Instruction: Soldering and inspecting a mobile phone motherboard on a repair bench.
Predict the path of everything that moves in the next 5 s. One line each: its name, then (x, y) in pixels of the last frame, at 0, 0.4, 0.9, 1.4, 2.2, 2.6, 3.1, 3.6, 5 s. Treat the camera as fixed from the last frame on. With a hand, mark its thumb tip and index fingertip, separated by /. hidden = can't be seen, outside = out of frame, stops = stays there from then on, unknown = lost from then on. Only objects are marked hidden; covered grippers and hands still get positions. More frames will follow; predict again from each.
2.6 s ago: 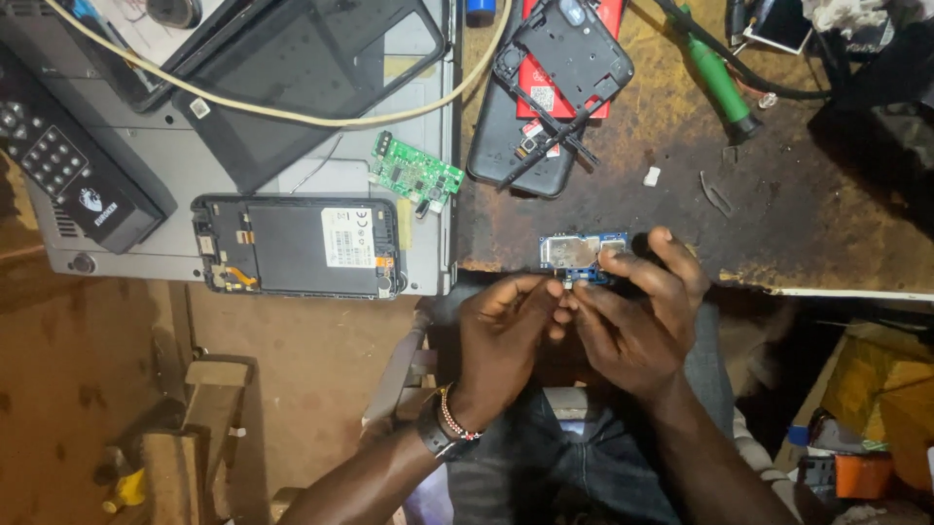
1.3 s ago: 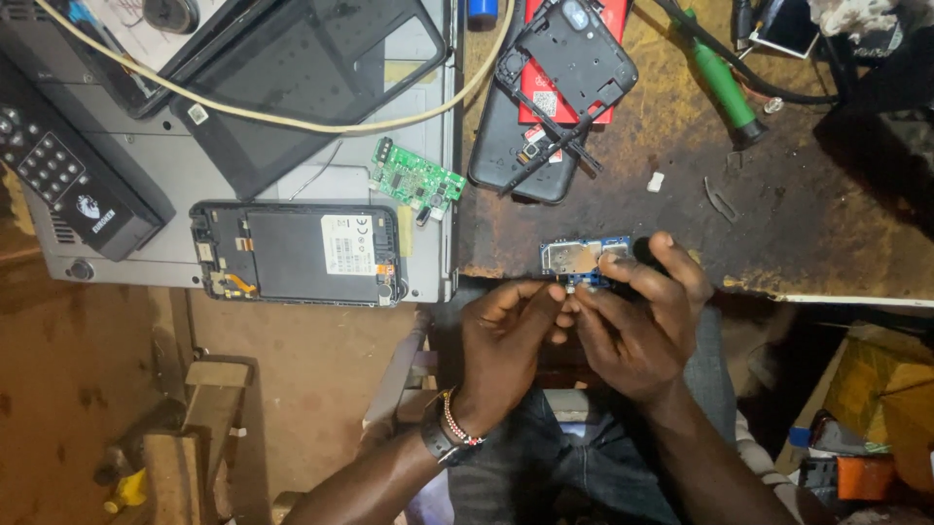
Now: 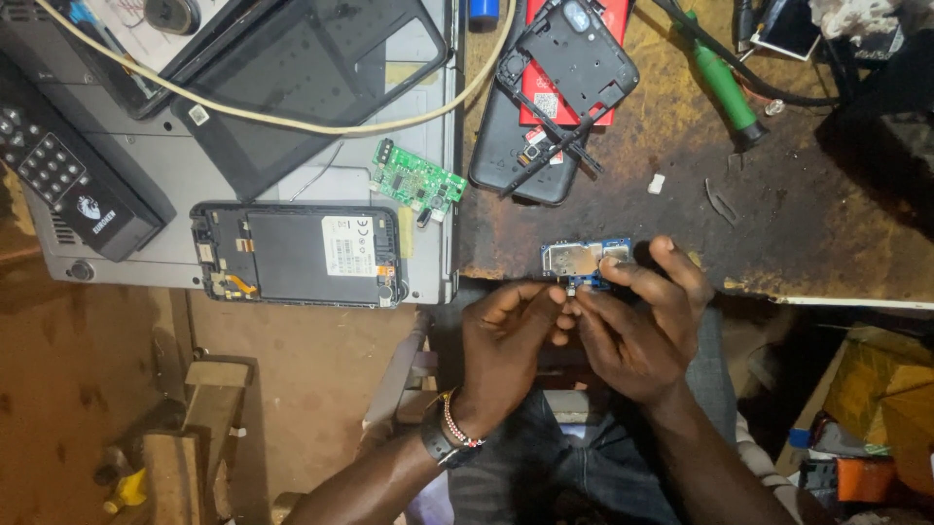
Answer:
blue phone motherboard with metal shields: (585, 262) (585, 263) (586, 263) (585, 263) (584, 267) (580, 269) (589, 290) (596, 341) (586, 348)
left hand: (560, 293)/(567, 294) (562, 292)/(567, 293) (560, 291)/(567, 295) (559, 291)/(567, 294) (555, 292)/(562, 296) (551, 291)/(564, 298) (548, 300)/(560, 299) (560, 327)/(565, 333) (553, 340)/(552, 341)
right hand: (575, 295)/(579, 293) (575, 296)/(579, 292) (574, 295)/(579, 292) (572, 294)/(580, 291) (623, 288)/(622, 257) (603, 280)/(610, 254) (611, 307)/(619, 262) (591, 370)/(599, 318) (575, 379)/(603, 326)

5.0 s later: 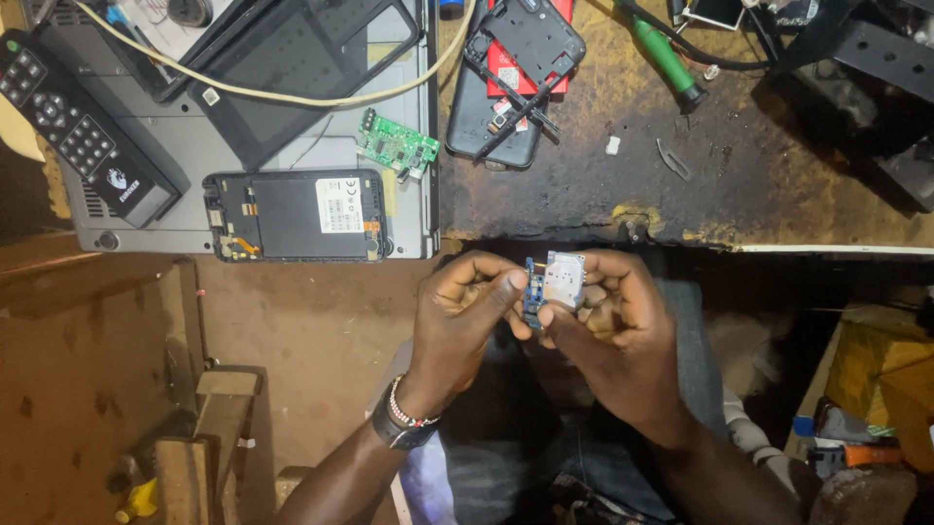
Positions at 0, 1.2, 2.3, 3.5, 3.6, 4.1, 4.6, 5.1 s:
blue phone motherboard with metal shields: (553, 286) (552, 284) (550, 311) stops
left hand: (522, 279)/(523, 283) (521, 279)/(523, 280) (531, 283)/(531, 289) (562, 330)/(523, 260) (559, 332)/(524, 262) (555, 336)/(525, 264) stops
right hand: (544, 313)/(569, 268) (542, 311)/(566, 264) (560, 291)/(550, 251) (577, 272)/(573, 251) (580, 275)/(576, 255) (594, 282)/(584, 261) (588, 280)/(575, 260) (590, 278)/(575, 260)

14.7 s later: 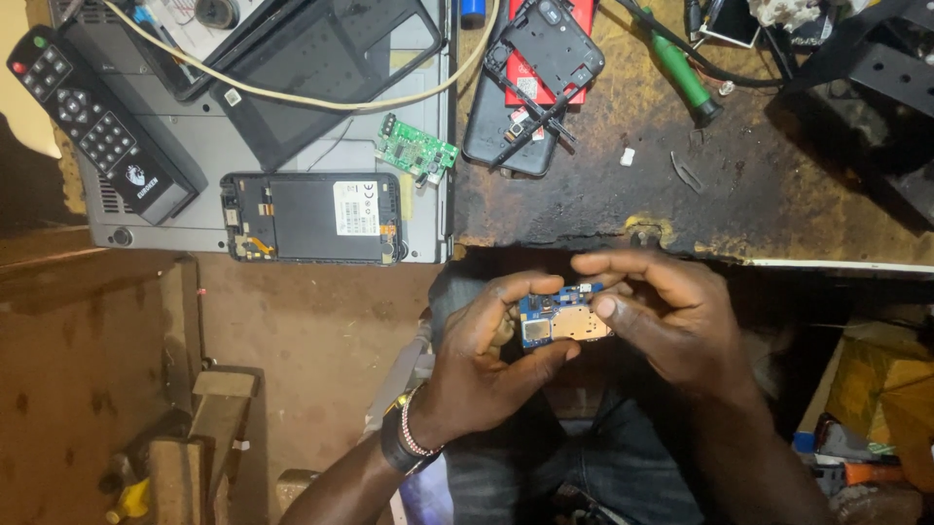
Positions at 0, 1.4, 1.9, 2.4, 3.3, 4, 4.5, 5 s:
blue phone motherboard with metal shields: (565, 315) (564, 293) (568, 283) (577, 277) (556, 262) (557, 260) (559, 256) (560, 252)
left hand: (571, 348)/(556, 282) (541, 308)/(534, 268) (544, 294)/(538, 264) (559, 292)/(538, 257) (543, 290)/(515, 264) (510, 262)/(520, 267) (517, 270)/(529, 275) (520, 268)/(530, 267)
right hand: (594, 303)/(582, 268) (603, 274)/(611, 241) (597, 249)/(593, 217) (597, 246)/(600, 217) (598, 280)/(598, 263) (606, 273)/(601, 249) (898, 169)/(859, 151) (699, 198)/(720, 176)

